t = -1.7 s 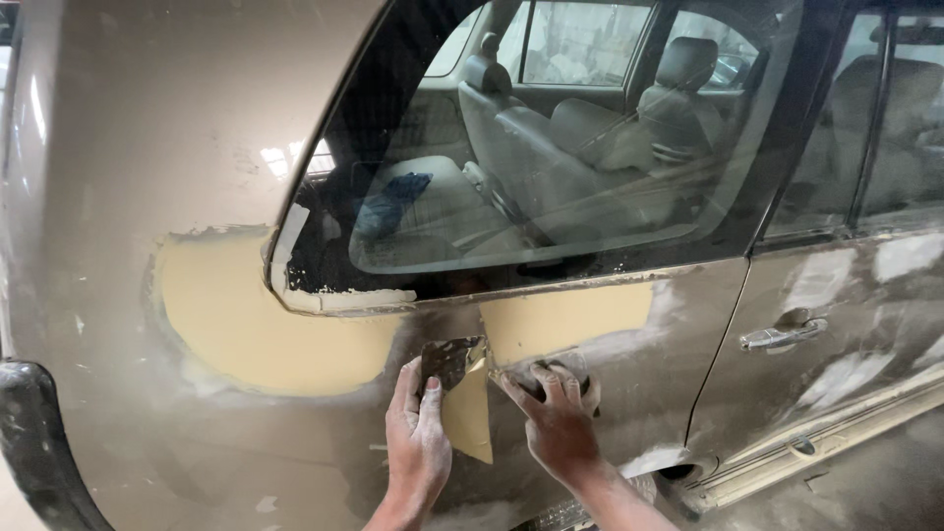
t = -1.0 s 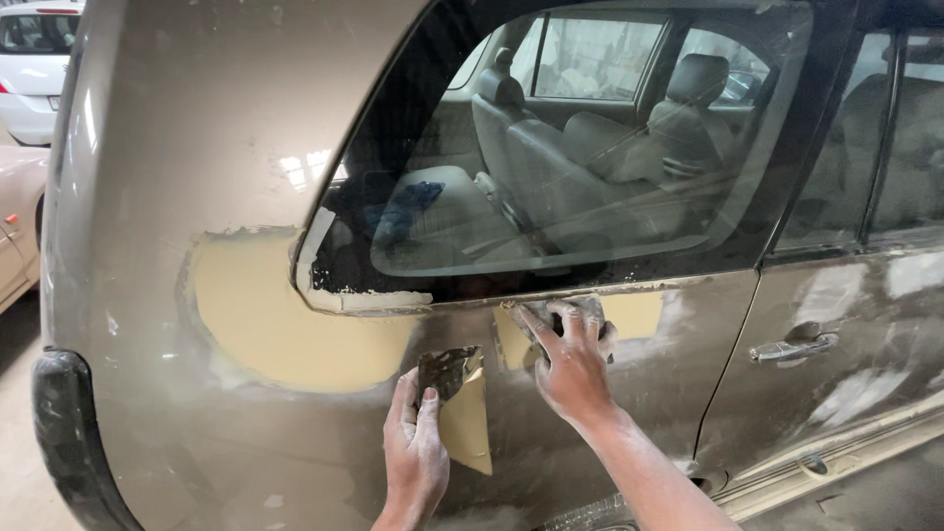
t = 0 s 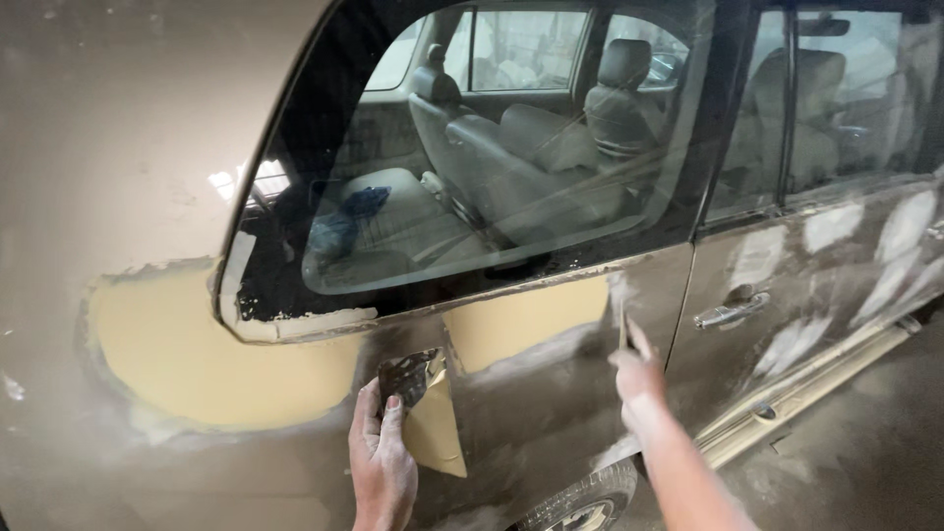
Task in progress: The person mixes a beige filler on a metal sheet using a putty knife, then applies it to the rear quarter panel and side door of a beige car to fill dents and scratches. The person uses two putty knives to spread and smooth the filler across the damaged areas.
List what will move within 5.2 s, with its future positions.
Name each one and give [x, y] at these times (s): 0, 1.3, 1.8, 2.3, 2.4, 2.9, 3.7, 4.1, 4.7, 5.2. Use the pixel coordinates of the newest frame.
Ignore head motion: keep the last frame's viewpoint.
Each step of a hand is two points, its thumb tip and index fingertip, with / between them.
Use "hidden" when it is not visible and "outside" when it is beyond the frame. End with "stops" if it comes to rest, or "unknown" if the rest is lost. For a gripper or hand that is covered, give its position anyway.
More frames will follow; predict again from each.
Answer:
wide metal putty knife with beige filler: [423, 407] [423, 400] [428, 388] [414, 394] [408, 394] [399, 394] [413, 392] [425, 385] [409, 380] [382, 388]
wide metal putty knife with beige filler: [624, 336] [620, 310] [506, 333] [510, 376] [585, 355] [612, 303] [628, 321] [571, 325] [463, 373] [588, 369]
left hand: [393, 396]/[395, 372] [397, 388]/[403, 365] [400, 376]/[408, 351] [385, 376]/[392, 354] [376, 377]/[385, 355] [369, 379]/[375, 355] [382, 374]/[390, 351] [395, 367]/[404, 344] [376, 363]/[386, 342] [347, 376]/[357, 354]
right hand: [611, 358]/[623, 317] [605, 332]/[620, 290] [487, 364]/[508, 315] [509, 409]/[514, 359] [563, 372]/[578, 329] [591, 336]/[617, 294] [620, 339]/[626, 283] [569, 364]/[570, 292] [465, 395]/[464, 345] [580, 404]/[593, 343]

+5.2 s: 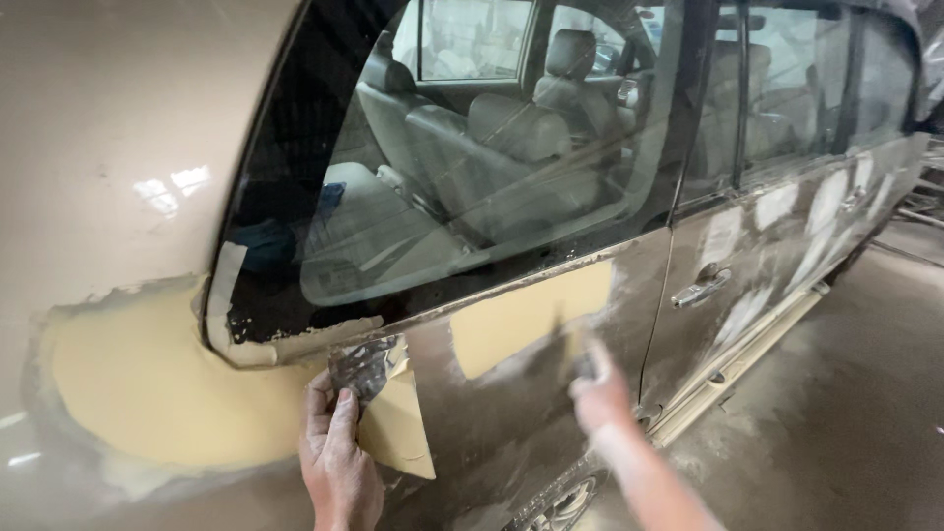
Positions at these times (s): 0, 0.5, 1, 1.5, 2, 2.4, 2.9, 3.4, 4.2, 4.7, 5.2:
wide metal putty knife with beige filler: [383, 400] [391, 402] [393, 401] [380, 408] [453, 450] [619, 458] [774, 454] [889, 474] [886, 325] outside [901, 348]
wide metal putty knife with beige filler: [580, 357] [627, 313] [619, 312] [523, 357] [555, 405] [701, 444] outside [923, 489] [942, 360] outside outside
left hand: [344, 391]/[353, 367] [348, 393]/[351, 365] [351, 392]/[358, 366] [336, 398]/[343, 370] [414, 433]/[419, 410] [591, 442]/[587, 425] [746, 428]/[749, 412] [864, 443]/[874, 433] [879, 304]/[898, 293] outside [883, 326]/[887, 325]
right hand: [576, 393]/[582, 330] [629, 322]/[637, 279] [631, 310]/[630, 296] [530, 349]/[526, 327] [570, 410]/[569, 383] [718, 447]/[722, 424] outside/[789, 505] outside/[901, 474] outside outside outside

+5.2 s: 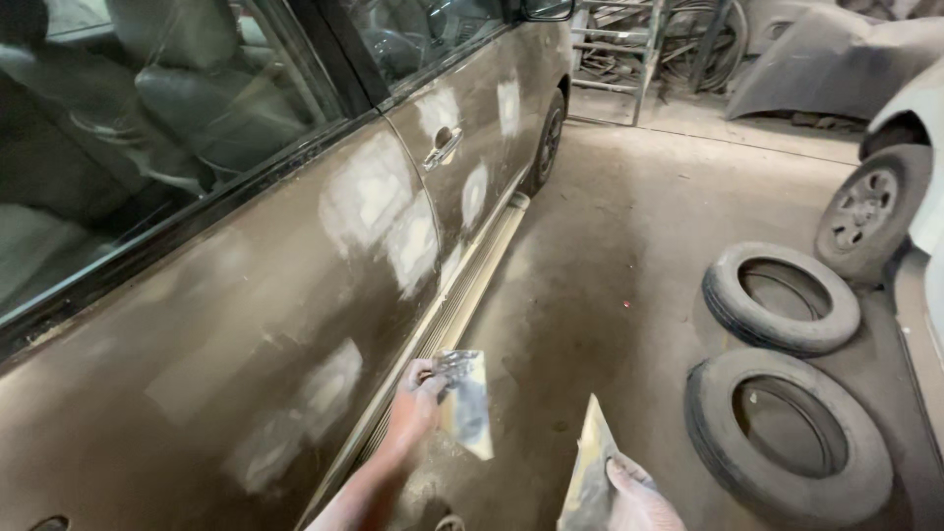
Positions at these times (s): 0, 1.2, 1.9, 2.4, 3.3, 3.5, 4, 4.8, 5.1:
wide metal putty knife with beige filler: [465, 400] [397, 267] [500, 234] [537, 240] [537, 258] [530, 254] [538, 258] [510, 243] [452, 223]
wide metal putty knife with beige filler: [592, 475] [521, 268] [546, 267] [573, 264] [567, 287] [561, 282] [569, 286] [545, 267] [512, 249]
left hand: [442, 376]/[448, 371] [375, 255]/[372, 255] [482, 238]/[477, 240] [448, 247]/[436, 239] [430, 289]/[432, 266] [427, 289]/[431, 264] [415, 284]/[420, 250] [500, 254]/[494, 265] [456, 224]/[460, 250]
right hand: [610, 460]/[597, 445] [537, 262]/[517, 256] [551, 241]/[533, 248] [585, 243]/[573, 249] [583, 267]/[567, 273] [575, 263]/[560, 269] [585, 268]/[571, 271] [556, 246]/[541, 249] [521, 225]/[504, 232]

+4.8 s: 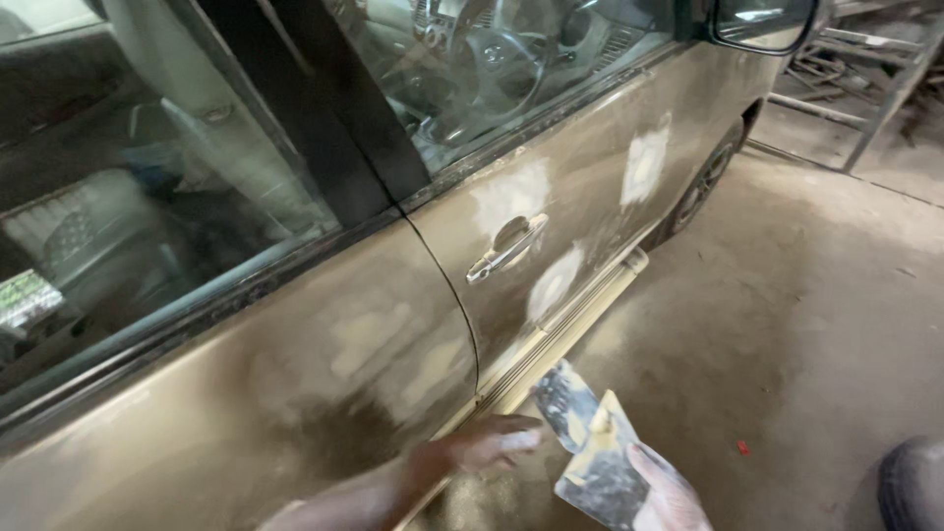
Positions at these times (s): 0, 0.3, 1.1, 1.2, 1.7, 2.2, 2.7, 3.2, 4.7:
wide metal putty knife with beige filler: [566, 403] [484, 363] [410, 252] [423, 255] [429, 233] [431, 228] [430, 230] [426, 230] [421, 229]
wide metal putty knife with beige filler: [605, 466] [553, 447] [554, 424] [530, 405] [479, 345] [453, 356] [464, 349] [478, 333] [461, 382]
left hand: [537, 436]/[534, 425] [484, 375]/[486, 401] [380, 251]/[422, 231] [389, 243]/[434, 230] [384, 235]/[436, 216] [389, 232]/[436, 213] stops
right hand: [632, 442]/[611, 428] [578, 415]/[552, 408] [590, 403]/[555, 381] [546, 396]/[530, 365] [473, 364]/[479, 332] [439, 386]/[444, 355] [454, 380]/[460, 338] [471, 353]/[479, 327] [449, 405]/[450, 370]

